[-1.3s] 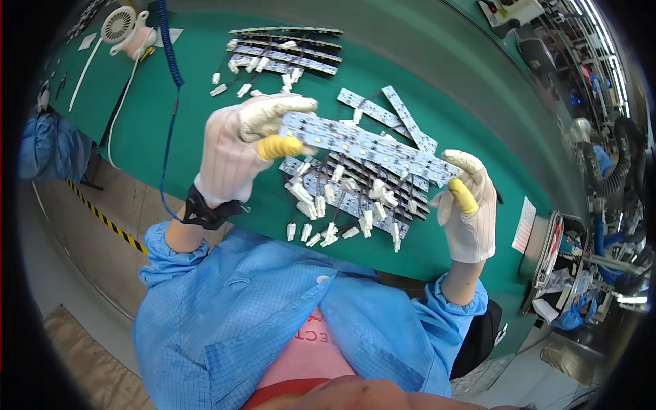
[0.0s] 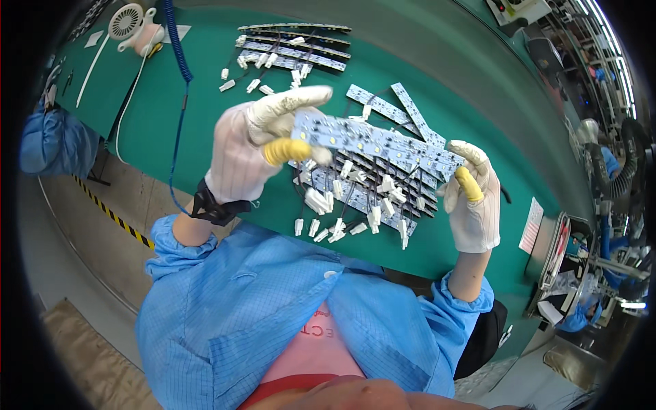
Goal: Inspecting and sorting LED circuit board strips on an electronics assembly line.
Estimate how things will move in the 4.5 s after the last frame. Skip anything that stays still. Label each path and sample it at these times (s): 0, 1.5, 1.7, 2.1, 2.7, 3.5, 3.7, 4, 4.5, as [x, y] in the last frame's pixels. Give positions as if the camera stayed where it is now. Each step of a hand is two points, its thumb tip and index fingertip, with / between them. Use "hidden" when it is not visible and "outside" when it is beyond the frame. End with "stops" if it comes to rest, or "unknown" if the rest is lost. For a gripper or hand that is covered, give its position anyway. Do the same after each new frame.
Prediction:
long LED circuit board strip: [377, 143] outside [300, 24] hidden hidden hidden hidden hidden hidden
bunch of LED strips with connectors: [293, 48] [293, 48] [293, 48] [312, 16] outside stops
LED circuit board strip: [415, 115] [415, 115] [415, 115] [415, 115] [419, 133] [399, 166] [402, 168] [398, 166] [388, 162]
left hand: [313, 152]/[323, 95] outside [249, 12]/[257, 3] [282, 33]/[300, 3] [317, 10]/outside [337, 174]/[342, 131] [339, 178]/[339, 132] [333, 180]/[332, 133] [317, 153]/[319, 124]
right hand: [460, 166]/[453, 145] [472, 159]/[465, 134] [467, 146]/[457, 131] [482, 144]/[470, 132] [440, 179]/[452, 163] [476, 187]/[464, 171] [481, 188]/[466, 170] [483, 188]/[470, 170] [481, 197]/[465, 173]

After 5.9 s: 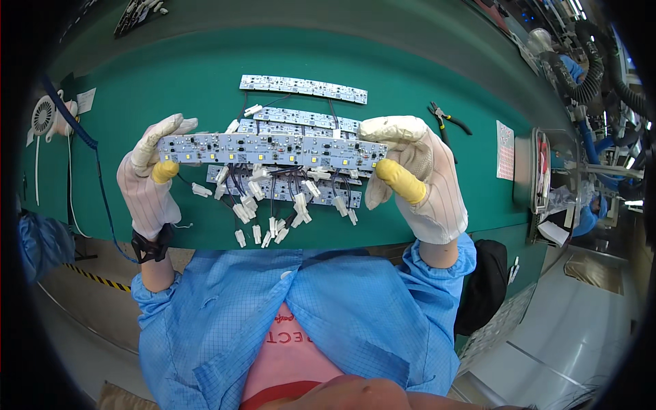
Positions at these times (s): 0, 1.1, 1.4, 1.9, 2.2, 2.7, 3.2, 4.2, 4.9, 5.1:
LED circuit board strip: [272, 151] [353, 58] [361, 75] [339, 59] [327, 68] [326, 68] [316, 69] [295, 89] [348, 89] [347, 90]
small red sticker: hidden hidden hidden hidden hidden hidden hidden hidden [444, 122] [434, 101]
left hand: [178, 154]/[175, 116] [365, 63]/[352, 80] [372, 79]/[361, 95] [345, 64]/[343, 82] [330, 80]/[329, 92] [331, 73]/[326, 91] [314, 77]/[315, 85] [271, 102]/[296, 94] [341, 113]/[353, 103] [353, 111]/[361, 103]
right hand: [378, 166]/[369, 132] [476, 90]/[479, 75] [501, 124]/[509, 112] [512, 124]/[521, 112] [501, 121]/[504, 113] [507, 128]/[513, 116] [505, 127]/[511, 115] [507, 133]/[513, 126] [463, 119]/[478, 77] [433, 110]/[460, 69]

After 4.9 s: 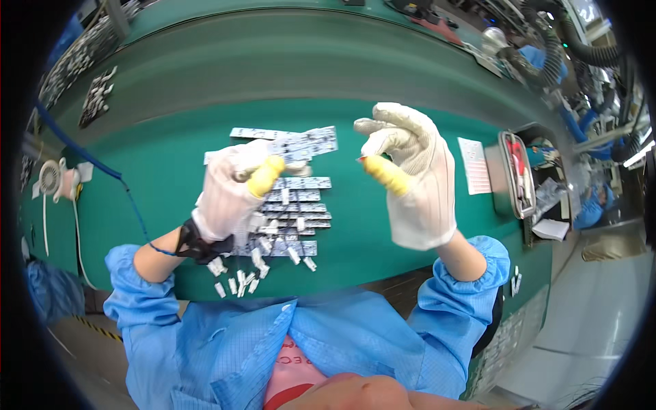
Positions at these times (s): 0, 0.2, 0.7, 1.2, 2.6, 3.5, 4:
LED circuit board strip: [282, 151] [276, 154] [277, 157] [283, 163] [261, 136] [257, 172] [253, 172]
small red sticker: [362, 159] [335, 145] [324, 138] hidden hidden hidden hidden
left hand: [273, 175]/[283, 164] [274, 173]/[284, 163] [280, 173]/[281, 160] [280, 182]/[286, 167] [215, 152]/[223, 133] [221, 201]/[222, 166] [220, 201]/[214, 166]
right hand: [376, 151]/[390, 103] [333, 154]/[356, 106] [326, 145]/[349, 99] [329, 157]/[311, 123] [307, 138]/[303, 121] [298, 158]/[298, 147] [304, 159]/[299, 151]

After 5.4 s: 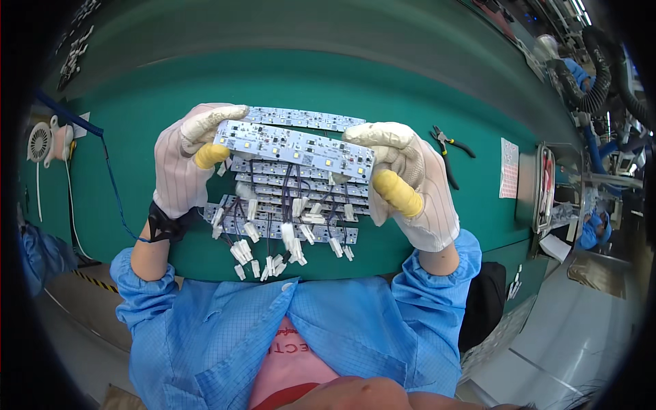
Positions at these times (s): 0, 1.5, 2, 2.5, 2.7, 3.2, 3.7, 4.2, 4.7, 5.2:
LED circuit board strip: [294, 148] [289, 141] [289, 135] [299, 136] [298, 135] [164, 115] [158, 115] stops
long LED circuit board strip: [304, 119] [304, 119] [304, 119] [304, 119] [304, 119] [299, 119] [307, 130] [306, 135] [305, 137] [300, 137]
left hand: [232, 147]/[238, 110] [239, 131]/[238, 101] [244, 157]/[251, 124] [236, 140]/[240, 114] [236, 147]/[243, 118] [140, 116]/[143, 97] [241, 153]/[237, 104] [237, 170]/[233, 129] [236, 172]/[228, 126] [224, 151]/[218, 120]
right hand: [369, 176]/[355, 133] [360, 175]/[352, 129] [363, 136]/[351, 128] [375, 128]/[355, 145] [381, 122]/[356, 142] [360, 129]/[360, 107] [392, 135]/[396, 114] [399, 131]/[387, 111] [409, 133]/[396, 114] [415, 147]/[391, 124]

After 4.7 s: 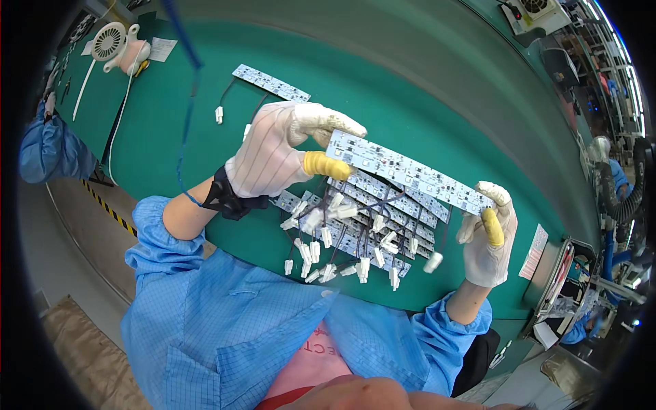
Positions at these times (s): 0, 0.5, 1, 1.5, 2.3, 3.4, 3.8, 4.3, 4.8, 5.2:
long LED circuit board strip: [412, 174] [410, 174] [410, 176] [409, 169] [404, 166] [409, 165] [408, 161] [297, 86] [288, 78] [288, 78]
long LED circuit board strip: [418, 196] [418, 196] [418, 196] [418, 196] [418, 196] [418, 196] [418, 196] [400, 182] [424, 178] [420, 174]
left hand: [341, 180]/[344, 132] [339, 156]/[337, 122] [331, 142]/[331, 107] [328, 127]/[331, 99] [339, 156]/[338, 109] [300, 127]/[324, 108] [314, 116]/[330, 99] [248, 51]/[260, 42] [339, 164]/[373, 117] [345, 175]/[352, 127]
right hand: [490, 204]/[482, 182] [492, 218]/[476, 190] [478, 221]/[474, 196] [477, 218]/[474, 189] [476, 212]/[472, 184] [478, 205]/[462, 199] [491, 193]/[457, 198] [434, 212]/[445, 185] [488, 204]/[486, 189] [494, 205]/[482, 181]

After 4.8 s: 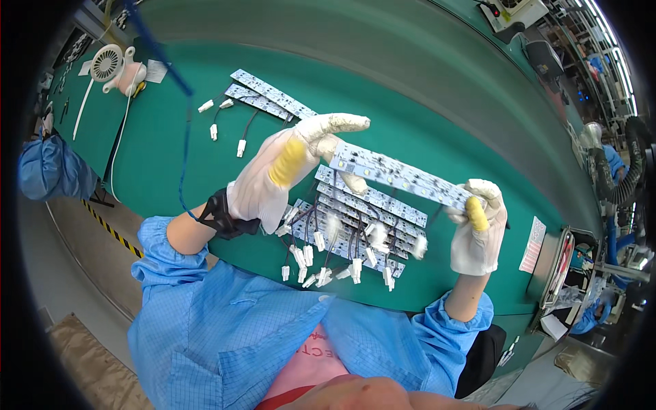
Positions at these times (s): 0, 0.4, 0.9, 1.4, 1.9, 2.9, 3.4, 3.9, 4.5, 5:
long LED circuit board strip: [401, 175] [399, 173] [399, 176] [405, 176] [404, 171] [391, 165] [394, 169] [397, 175] [390, 169] [398, 172]
left hand: [321, 169]/[353, 124] [331, 180]/[335, 136] [323, 167]/[329, 129] [309, 147]/[315, 112] [305, 134]/[309, 105] [316, 144]/[319, 114] [319, 143]/[329, 114] [310, 123]/[315, 101] [321, 165]/[332, 120] [300, 133]/[312, 121]
right hand: [474, 198]/[472, 184] [481, 199]/[468, 177] [482, 210]/[470, 188] [468, 208]/[463, 190] [478, 217]/[462, 185] [478, 206]/[461, 180] [480, 225]/[463, 183] [463, 230]/[448, 190] [471, 204]/[455, 176] [473, 211]/[452, 204]

